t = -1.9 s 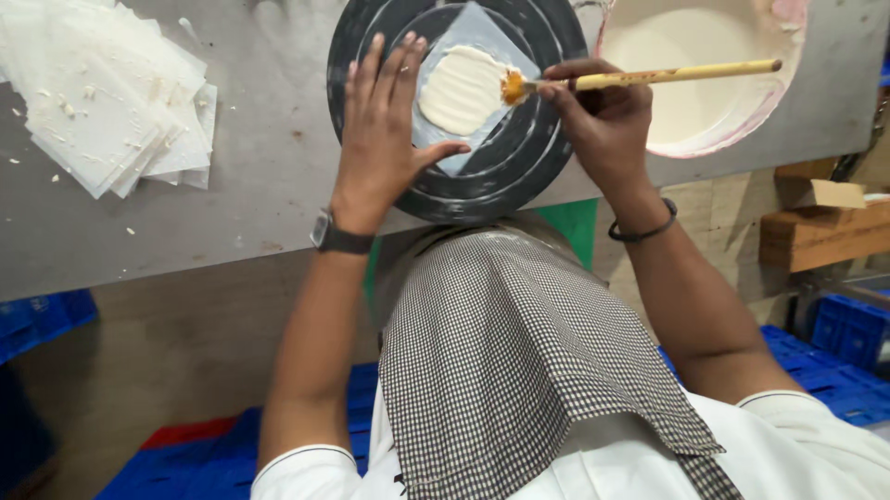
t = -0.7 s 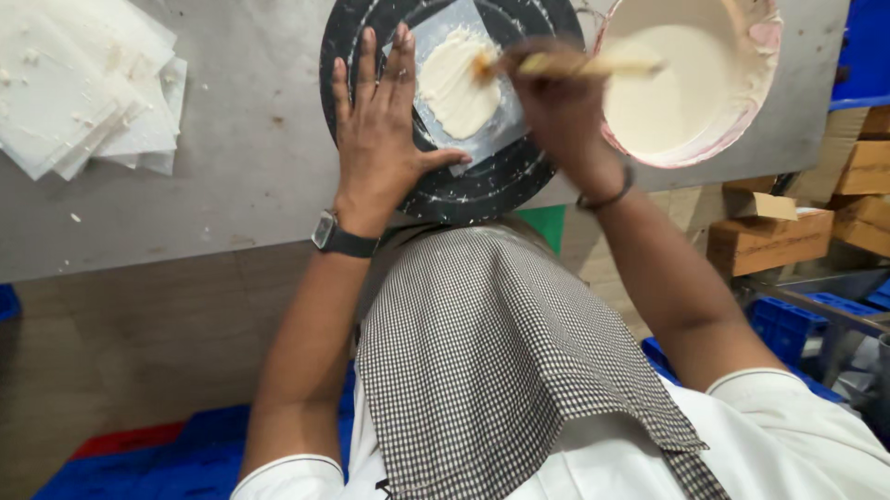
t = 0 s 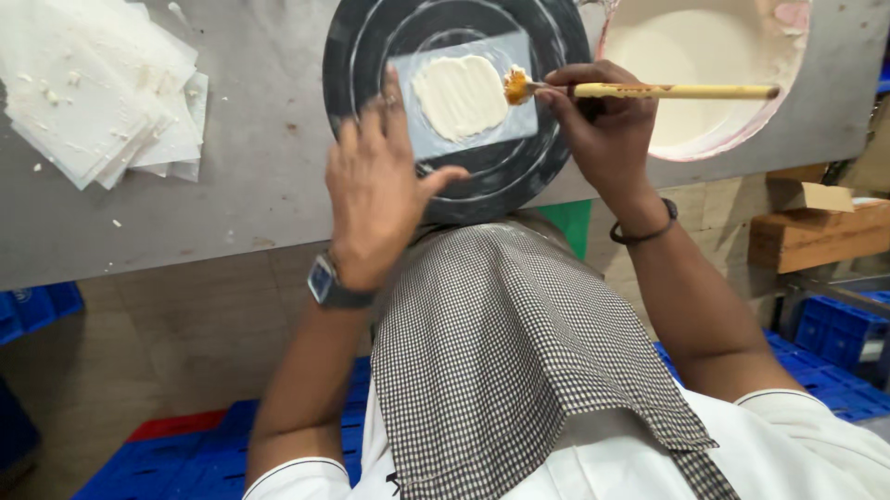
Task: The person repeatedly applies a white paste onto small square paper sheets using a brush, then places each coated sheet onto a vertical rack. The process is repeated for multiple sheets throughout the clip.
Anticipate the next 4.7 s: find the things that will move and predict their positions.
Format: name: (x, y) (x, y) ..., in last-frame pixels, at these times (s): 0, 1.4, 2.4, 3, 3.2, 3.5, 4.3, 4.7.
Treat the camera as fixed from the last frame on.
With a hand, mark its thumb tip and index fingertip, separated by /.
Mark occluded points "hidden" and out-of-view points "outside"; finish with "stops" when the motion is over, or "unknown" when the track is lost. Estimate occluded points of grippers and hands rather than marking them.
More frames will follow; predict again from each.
wooden-handled brush: (642, 90) (595, 93) (849, 97) (756, 71) (769, 38) (769, 38) hidden hidden
square translucent paper sheet: (462, 96) (468, 85) (449, 91) (417, 96) (414, 95) (422, 90) (486, 90) (452, 77)
left hand: (462, 183)/(389, 71) (469, 154)/(406, 33) (436, 123)/(370, 55) (362, 69)/(342, 45) (363, 68)/(337, 49) (365, 72)/(349, 57) (425, 83)/(417, 70) (400, 48)/(396, 40)
right hand: (537, 92)/(548, 81) (517, 78)/(526, 71) (830, 80)/(821, 101) (699, 100)/(700, 119) (711, 93)/(717, 106) (756, 47)/(750, 53) (610, 97)/(619, 104) (555, 77)/(565, 74)

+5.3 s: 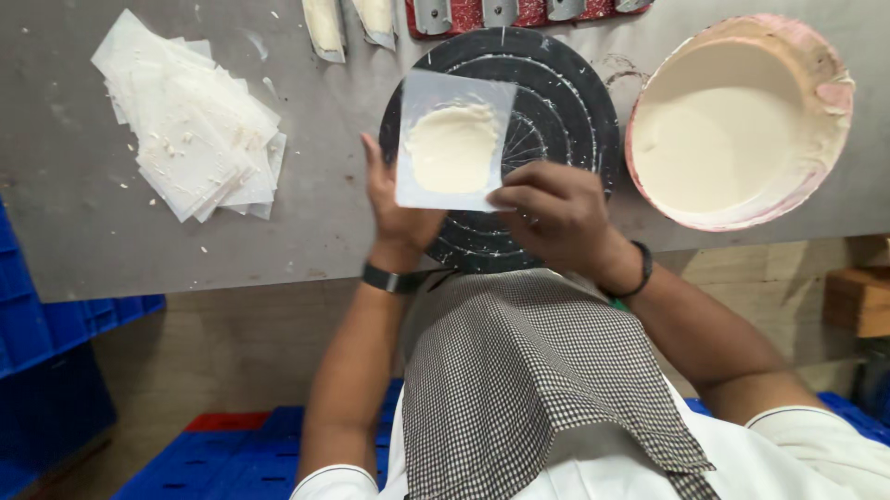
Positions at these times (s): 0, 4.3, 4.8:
square translucent paper sheet: (453, 143) outside outside
left hand: (377, 139)/(434, 116) (495, 187)/(494, 191) (500, 191)/(500, 196)

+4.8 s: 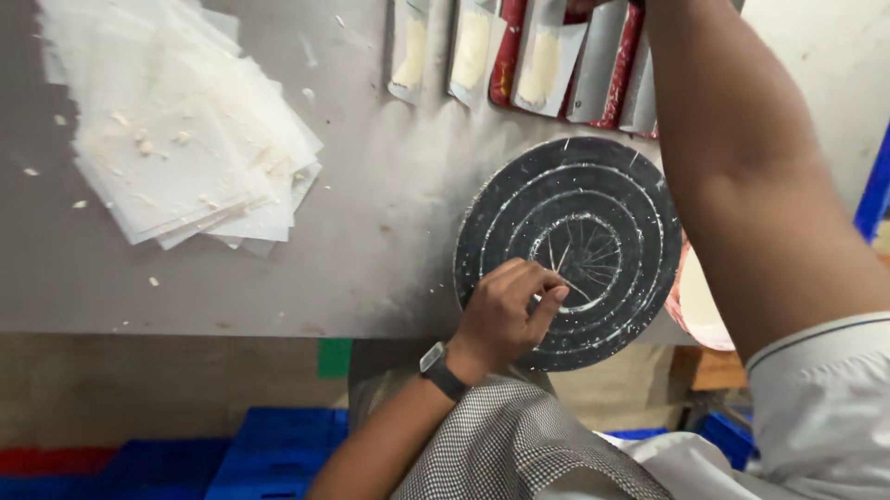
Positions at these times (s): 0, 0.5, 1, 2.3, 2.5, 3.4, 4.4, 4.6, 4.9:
wooden-handled brush: hidden hidden hidden hidden hidden (809, 295) (771, 308) (812, 302) (787, 278)
left hand: (565, 288)/(556, 289) (559, 265)/(550, 265) (348, 141)/(320, 126) (505, 292)/(512, 278) (514, 275)/(513, 246) (479, 221)/(477, 205) (503, 229)/(504, 224) (499, 240)/(498, 221) (515, 282)/(507, 197)

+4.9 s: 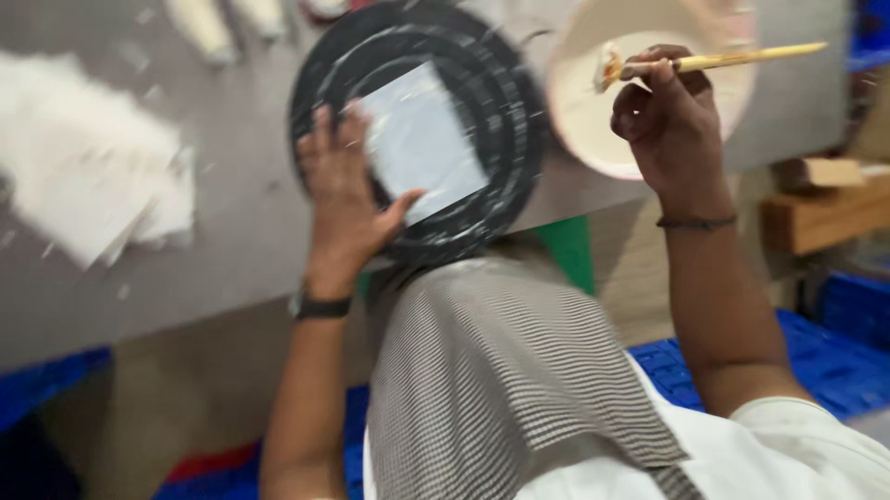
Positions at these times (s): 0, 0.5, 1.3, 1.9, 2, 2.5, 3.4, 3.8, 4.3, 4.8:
wooden-handled brush: (709, 61) (497, 161) (461, 145) (731, 25) (714, 54) (730, 126) (467, 103) (529, 72) (532, 100) (623, 82)
square translucent paper sheet: (417, 143) (417, 140) (417, 139) (413, 145) (419, 144) (420, 132) (418, 128) (432, 127) (427, 128) (420, 130)
left hand: (423, 192)/(362, 110) (453, 207)/(385, 111) (459, 208)/(376, 112) (449, 224)/(368, 133) (438, 234)/(374, 151) (416, 164)/(355, 92) (462, 187)/(381, 90) (461, 187)/(384, 91) (455, 191)/(378, 95) (446, 219)/(367, 114)
right hand: (661, 71)/(646, 66) (453, 153)/(455, 146) (427, 131)/(426, 122) (653, 44)/(653, 41) (648, 78)/(649, 73) (678, 99)/(676, 90) (431, 96)/(431, 87) (451, 101)/(448, 100) (461, 123)/(458, 119) (538, 88)/(541, 75)

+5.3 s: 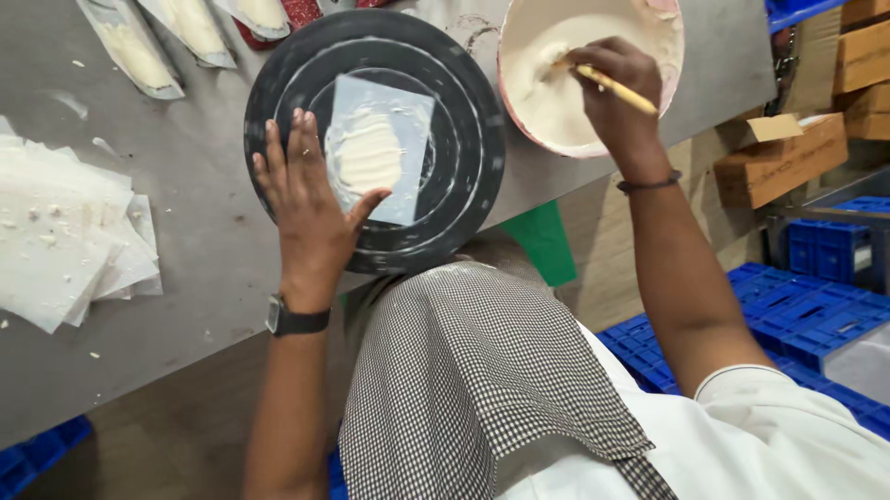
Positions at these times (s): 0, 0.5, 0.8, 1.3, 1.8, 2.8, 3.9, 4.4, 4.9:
wooden-handled brush: (605, 82) (686, 46) (518, 93) (433, 166) (449, 185) (650, 66) (547, 68) (450, 137) (472, 160)
square translucent paper sheet: (378, 149) (379, 156) (385, 147) (390, 141) (384, 145) (388, 153) (388, 136) stops
left hand: (394, 192)/(303, 117) (394, 192)/(300, 118) (419, 219)/(320, 126) (435, 212)/(331, 127) (426, 217)/(326, 128) (407, 242)/(310, 159) (417, 199)/(319, 111) (427, 199)/(322, 106) (426, 206)/(319, 111)
right hand: (579, 72)/(576, 61) (667, 31)/(657, 26) (448, 123)/(447, 111) (416, 133)/(401, 128) (429, 155)/(425, 160) (572, 68)/(582, 58) (471, 99)/(467, 90) (394, 123)/(393, 119) (428, 144)/(425, 142)

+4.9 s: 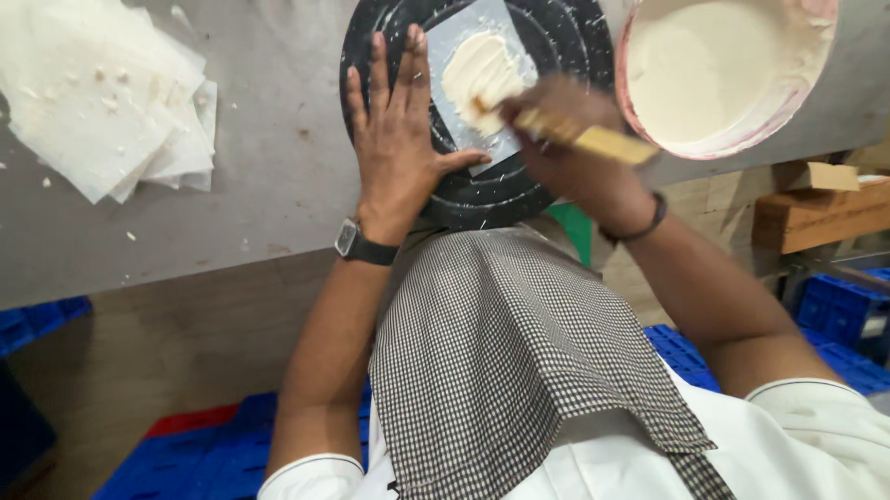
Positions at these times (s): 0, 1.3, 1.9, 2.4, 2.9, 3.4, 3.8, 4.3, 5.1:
wooden-handled brush: (563, 129) (567, 63) (580, 116) (625, 113) (650, 110) (532, 99) (544, 87) (565, 126) (781, 9)
left hand: (493, 167)/(413, 37) (483, 174)/(421, 50) (486, 175)/(417, 52) (484, 179)/(415, 55) (477, 167)/(426, 56) (492, 155)/(422, 36) (498, 154)/(422, 37) (493, 161)/(419, 44) (447, 89)/(391, 4)
right hand: (521, 102)/(520, 98) (501, 68)/(504, 68) (508, 103)/(512, 103) (529, 98)/(534, 92) (558, 101)/(565, 89) (477, 90)/(484, 78) (504, 72)/(509, 68) (524, 99)/(525, 90) (708, 34)/(713, 13)

